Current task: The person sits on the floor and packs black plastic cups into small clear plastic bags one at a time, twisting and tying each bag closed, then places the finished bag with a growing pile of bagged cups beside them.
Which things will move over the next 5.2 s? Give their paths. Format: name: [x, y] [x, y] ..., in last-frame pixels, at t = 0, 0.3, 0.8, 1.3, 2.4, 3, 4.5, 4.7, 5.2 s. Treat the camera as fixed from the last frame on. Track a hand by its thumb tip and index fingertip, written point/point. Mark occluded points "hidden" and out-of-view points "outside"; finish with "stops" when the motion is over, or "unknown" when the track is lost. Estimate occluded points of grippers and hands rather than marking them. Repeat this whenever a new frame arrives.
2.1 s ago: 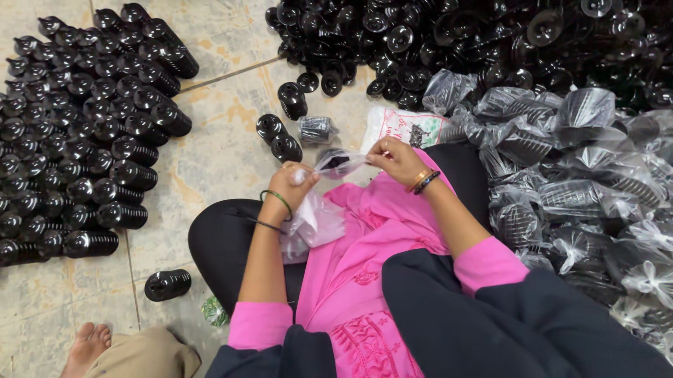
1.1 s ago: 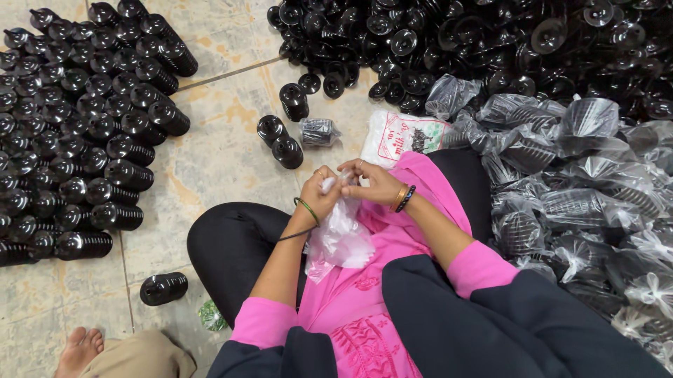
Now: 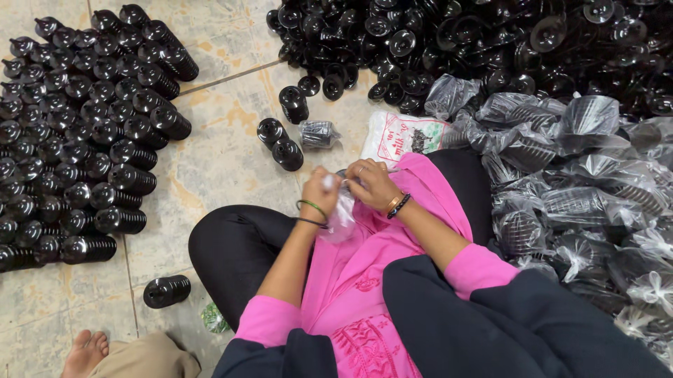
bagged stack of black cups: [343, 178] [339, 184] [336, 173] [336, 175] [344, 179] hidden [398, 144] [553, 173] hidden
bunch of clear plastic bags: [338, 213] [338, 216] [351, 222] [350, 227] [343, 221] [340, 217] [333, 206] [333, 206] [299, 190]
left hand: [337, 181]/[334, 178] [334, 184]/[326, 186] [333, 175]/[330, 177] [337, 177]/[332, 179] [343, 180]/[335, 180] [339, 183]/[334, 183] [316, 169]/[318, 171] [313, 166]/[317, 168] [287, 156]/[281, 158]
right hand: [349, 185]/[352, 182] [346, 186]/[348, 183] [348, 186]/[347, 174] [349, 176]/[350, 171] [350, 182]/[346, 172] [349, 190]/[347, 186] [433, 137]/[424, 137] [599, 137]/[593, 151] [400, 147]/[408, 136]

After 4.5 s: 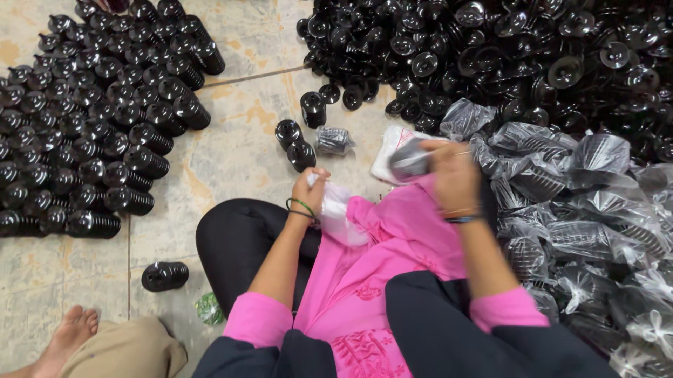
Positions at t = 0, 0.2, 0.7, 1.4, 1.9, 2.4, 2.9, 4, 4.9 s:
bagged stack of black cups: [410, 160] [558, 206] hidden hidden hidden hidden hidden hidden hidden
small bagged stack of black cups: [333, 140] [333, 140] [333, 140] [464, 136] [486, 166] [511, 201] stops
stack of black plastic cups: [302, 155] [302, 155] [302, 155] [307, 158] [344, 164] [348, 176] [359, 176] stops
bunch of clear plastic bags: [338, 213] [337, 213] [305, 193] [304, 198] [321, 209] [325, 196] [329, 193] [340, 236] [341, 240]
left hand: [325, 174]/[327, 177] [323, 171]/[326, 174] [299, 158]/[292, 160] [306, 153]/[288, 157] [338, 174]/[330, 174] [311, 165]/[312, 166] [320, 158]/[322, 158] [339, 183]/[339, 194] [343, 192]/[339, 199]
right hand: [445, 156]/[436, 156] [605, 176]/[599, 189] [411, 163]/[421, 153] [459, 165]/[469, 141] [474, 185]/[488, 170] [343, 187]/[335, 161] [485, 178]/[494, 170] [354, 186]/[353, 191] [357, 186]/[356, 194]

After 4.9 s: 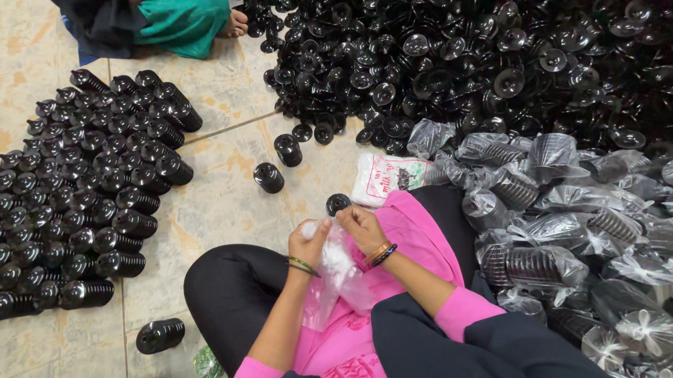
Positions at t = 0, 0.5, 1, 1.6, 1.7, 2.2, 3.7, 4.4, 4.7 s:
stack of black plastic cups: [339, 205] [339, 205] [339, 205] [339, 205] [339, 205] [334, 215] [360, 270] hidden hidden
bunch of clear plastic bags: [333, 271] [338, 262] [343, 265] [307, 334] [298, 316] [337, 249] [331, 316] [345, 297] [341, 300]
left hand: [328, 223]/[326, 230] [328, 219]/[327, 215] [335, 218]/[332, 228] [319, 277]/[315, 288] [319, 254]/[320, 258] [322, 209]/[317, 209] [347, 249]/[344, 247] [339, 239]/[332, 245] [342, 244]/[336, 247]
right hand: [341, 214]/[341, 223] [347, 208]/[347, 214] [350, 208]/[348, 215] [374, 271]/[371, 273] [366, 242]/[368, 245] [347, 215]/[350, 213] [358, 238]/[359, 233] [354, 250]/[355, 242] [351, 254]/[351, 249]

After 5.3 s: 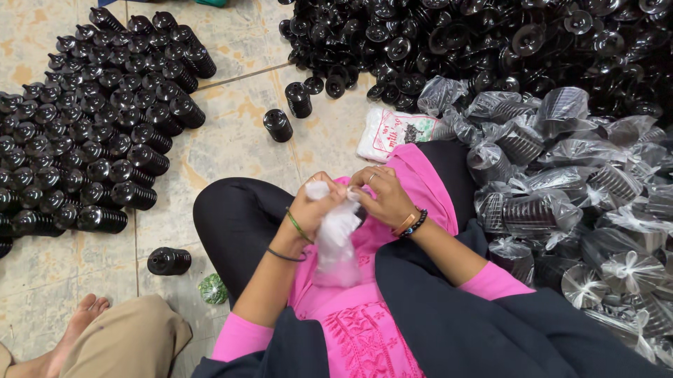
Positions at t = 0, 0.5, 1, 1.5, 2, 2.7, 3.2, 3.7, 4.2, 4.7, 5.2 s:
stack of black plastic cups: [359, 208] [348, 208] [338, 209] [333, 192] [340, 196] [352, 202] [355, 212] [360, 197] [343, 188] [356, 197] [352, 187]
bunch of clear plastic bags: [336, 239] [336, 239] [323, 246] [312, 243] [334, 253] [335, 249] [333, 240] [339, 246] [328, 236] [337, 237] [335, 240]
left hand: [342, 191]/[336, 191] [331, 184]/[325, 186] [317, 187]/[317, 191] [309, 189]/[303, 193] [343, 193]/[342, 198] [344, 196]/[333, 199] [344, 201]/[339, 197] [335, 188]/[330, 192] [325, 181]/[321, 189] [352, 191]/[340, 192] [346, 192]/[341, 194]
right hand: [352, 193]/[354, 187] [367, 174]/[367, 172] [343, 205]/[342, 188] [364, 196]/[365, 192] [357, 197]/[358, 193] [350, 201]/[355, 199] [352, 198]/[353, 197] [353, 201]/[351, 181] [368, 186]/[372, 184] [358, 192]/[355, 183] [355, 201]/[355, 194]

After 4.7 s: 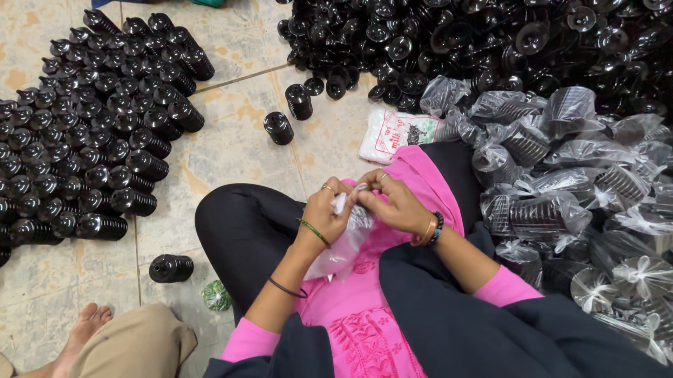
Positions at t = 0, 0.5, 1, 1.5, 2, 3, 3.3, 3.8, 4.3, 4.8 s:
stack of black plastic cups: [361, 202] [356, 191] [350, 189] [348, 185] [501, 172] hidden hidden hidden hidden hidden
stack of black plastic cups: [299, 102] [299, 102] [299, 102] [299, 102] [299, 102] [316, 121] [342, 137] [338, 143] stops
bunch of clear plastic bags: [342, 242] [340, 244] [340, 240] [341, 242] [318, 206] [338, 208] [339, 198] [331, 198] stops
left hand: [357, 195]/[344, 195] [349, 195]/[345, 197] [351, 196]/[345, 197] [337, 186]/[333, 189] [308, 144]/[318, 155] [326, 172]/[325, 174] [342, 172]/[321, 147] [340, 172]/[328, 139] stops
right hand: [362, 196]/[359, 186] [360, 205]/[360, 198] [360, 201]/[360, 194] [363, 187]/[367, 186] [545, 126]/[543, 133] [318, 134]/[313, 106] [352, 151]/[356, 123] [360, 145]/[356, 130] [356, 148]/[358, 131] [346, 155]/[357, 129]

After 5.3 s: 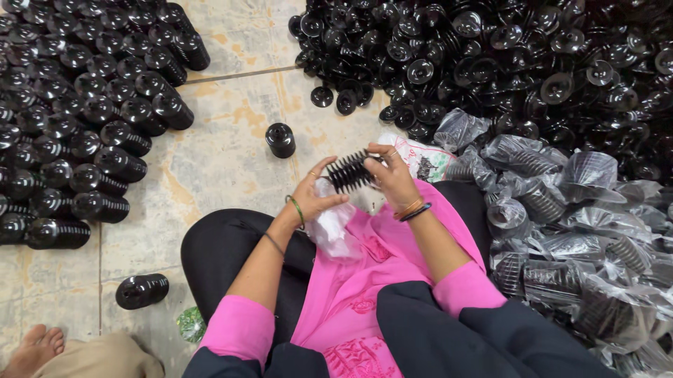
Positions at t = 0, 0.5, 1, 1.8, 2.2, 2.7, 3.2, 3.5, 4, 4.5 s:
stack of black plastic cups: [351, 171] [350, 182] [338, 177] [349, 179] [349, 179] [349, 179] [349, 179] [349, 179] [343, 188] [348, 177]
bunch of clear plastic bags: [333, 226] [328, 233] [317, 207] [337, 230] [311, 301] [299, 259] [307, 237] [333, 215] [330, 220] [347, 213]
left hand: [346, 200]/[334, 157] [342, 210]/[322, 162] [301, 167]/[303, 167] [333, 183]/[328, 197] [332, 240]/[329, 251] [326, 201]/[324, 199] [322, 208]/[322, 208] [319, 170]/[325, 172] [323, 189]/[316, 187] [320, 150]/[322, 152]
right hand: [365, 165]/[369, 148] [347, 177]/[353, 160] [326, 191]/[324, 163] [352, 187]/[348, 189] [371, 220]/[365, 222] [361, 195]/[364, 199] [369, 208]/[376, 212] [354, 166]/[355, 171] [347, 184]/[347, 179] [356, 158]/[352, 158]

